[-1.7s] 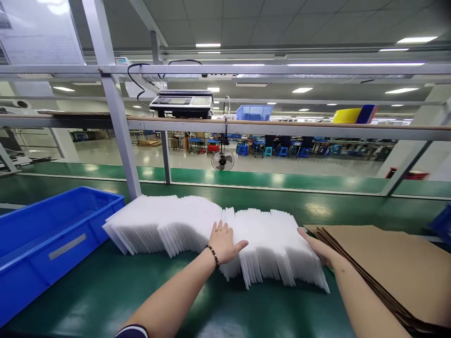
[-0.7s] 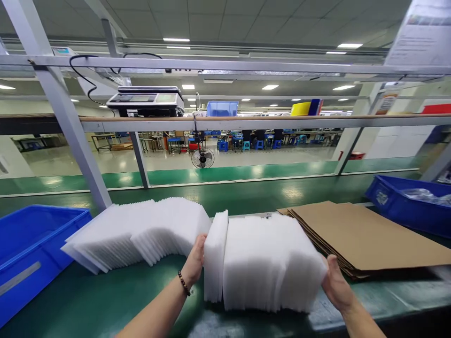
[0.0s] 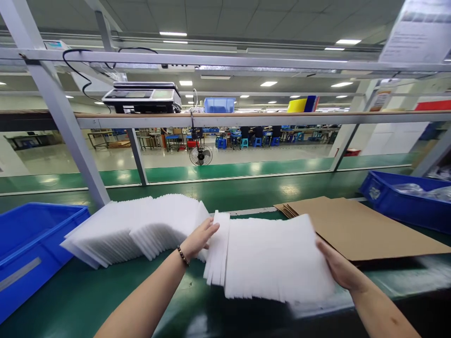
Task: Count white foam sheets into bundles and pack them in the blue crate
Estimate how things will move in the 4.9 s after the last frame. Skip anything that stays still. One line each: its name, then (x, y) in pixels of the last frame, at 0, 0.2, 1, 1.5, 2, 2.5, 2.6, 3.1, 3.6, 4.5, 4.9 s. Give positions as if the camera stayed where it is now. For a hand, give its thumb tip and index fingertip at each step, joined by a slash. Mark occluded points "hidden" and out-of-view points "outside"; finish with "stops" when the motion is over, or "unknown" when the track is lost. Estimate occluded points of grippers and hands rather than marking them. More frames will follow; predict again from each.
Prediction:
thick bundle of white foam sheets: (275, 259) (281, 260) (258, 265) (257, 267) (257, 266) (261, 268) (261, 268) (258, 268) (258, 268) (256, 268) (252, 265)
thin stack of white foam sheets: (218, 249) (222, 258) (207, 263) stops
left hand: (218, 224)/(221, 223) (211, 237)/(215, 229) (215, 261)/(209, 236) (251, 293)/(261, 252) (290, 295)/(296, 263) (294, 293)/(295, 261) (293, 292)/(295, 259) (289, 284)/(286, 263) (283, 277)/(285, 259) (256, 268)/(261, 246) (194, 274)/(202, 250)

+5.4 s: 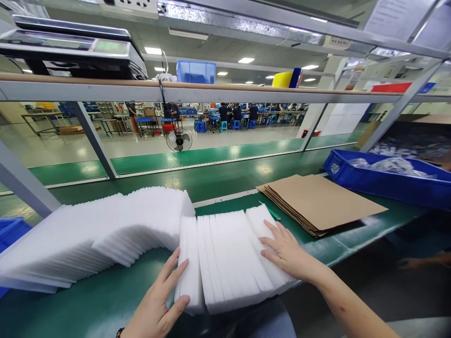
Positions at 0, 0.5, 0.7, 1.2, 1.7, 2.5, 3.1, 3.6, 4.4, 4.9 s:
thick bundle of white foam sheets: (241, 258) (244, 256) (245, 255) (246, 254) (250, 255) (248, 253) (247, 252) (246, 251) (243, 252) (247, 257)
thin stack of white foam sheets: (189, 263) (191, 263) (192, 262) (192, 262) (192, 262) (192, 261) (191, 262) (191, 262) (188, 260) (186, 249)
left hand: (184, 293)/(188, 261) (186, 291)/(190, 261) (186, 292)/(189, 262) (187, 293)/(189, 262) (186, 293)/(189, 261) (185, 293)/(188, 261) (185, 293)/(188, 261) (185, 293)/(187, 260) (193, 305)/(187, 260) (189, 286)/(194, 284)
right hand: (261, 252)/(258, 241) (255, 254)/(255, 249) (260, 251)/(253, 242) (252, 255)/(250, 248) (242, 259)/(246, 257) (241, 258)/(238, 246) (232, 261)/(232, 252) (220, 264)/(226, 259) (211, 268)/(219, 260) (241, 247)/(237, 224)

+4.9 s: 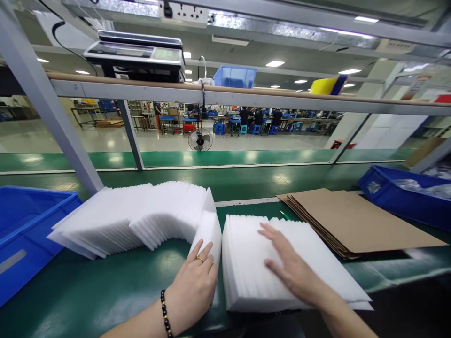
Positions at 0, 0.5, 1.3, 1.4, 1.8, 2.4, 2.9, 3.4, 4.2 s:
thick bundle of white foam sheets: (275, 263) (289, 269) (292, 268) (300, 263) (292, 261) (296, 275) (283, 280) (278, 277) (280, 276)
left hand: (215, 279)/(219, 278) (252, 291)/(230, 250) (236, 247)/(240, 237) (233, 250)/(241, 241) (241, 234)/(239, 235) (248, 269)/(245, 272) (242, 274)/(236, 254) unknown
right hand: (270, 252)/(264, 229) (343, 258)/(338, 274) (337, 250)/(310, 238) (372, 262)/(323, 241) (331, 241)/(314, 241) (382, 274)/(328, 262) (321, 259)/(312, 256) (318, 257)/(308, 262) (315, 257)/(306, 262)

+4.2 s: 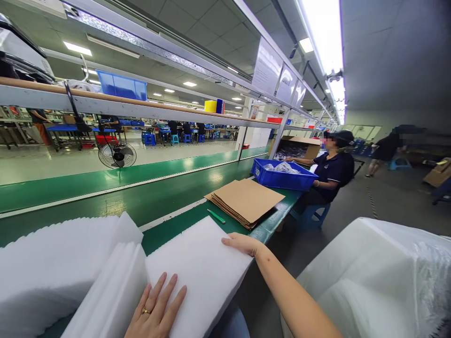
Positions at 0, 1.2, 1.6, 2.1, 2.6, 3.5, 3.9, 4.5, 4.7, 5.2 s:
left hand: (173, 321)/(185, 288) (165, 312)/(185, 288) (159, 318)/(185, 287) (151, 336)/(184, 287) unknown
right hand: (221, 240)/(219, 247) (221, 241)/(220, 247) (221, 242)/(219, 247) (222, 238)/(217, 240) (220, 242)/(214, 239) (211, 250)/(222, 254) (211, 251)/(218, 253) (214, 246)/(217, 234) (215, 245)/(216, 230) (208, 247)/(209, 252)

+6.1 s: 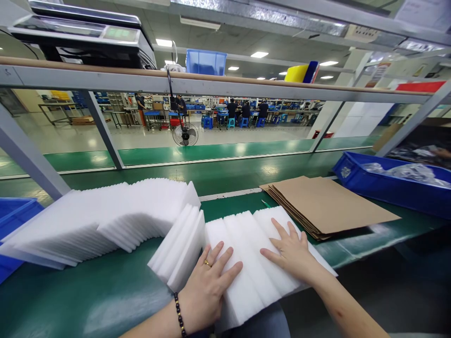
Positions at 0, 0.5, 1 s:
right hand: (261, 249)/(268, 248) (264, 248)/(254, 234) (242, 268)/(248, 252)

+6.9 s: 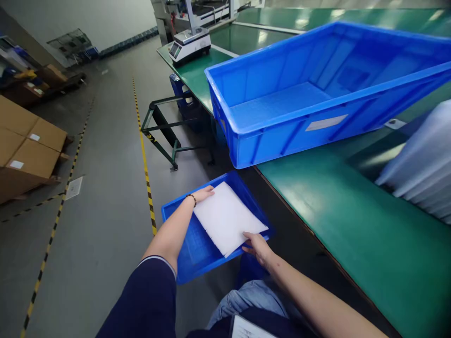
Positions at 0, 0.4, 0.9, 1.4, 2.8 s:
thick bundle of white foam sheets: (228, 219) (236, 215) (235, 211) (233, 208) hidden
left hand: (216, 189)/(217, 190) (215, 193)/(211, 189) (212, 209)/(215, 208) (211, 208)/(210, 208) unknown
right hand: (243, 230)/(243, 230) (258, 231)/(265, 230) (256, 245)/(266, 234) (259, 250)/(263, 232) (291, 283)/(285, 265)

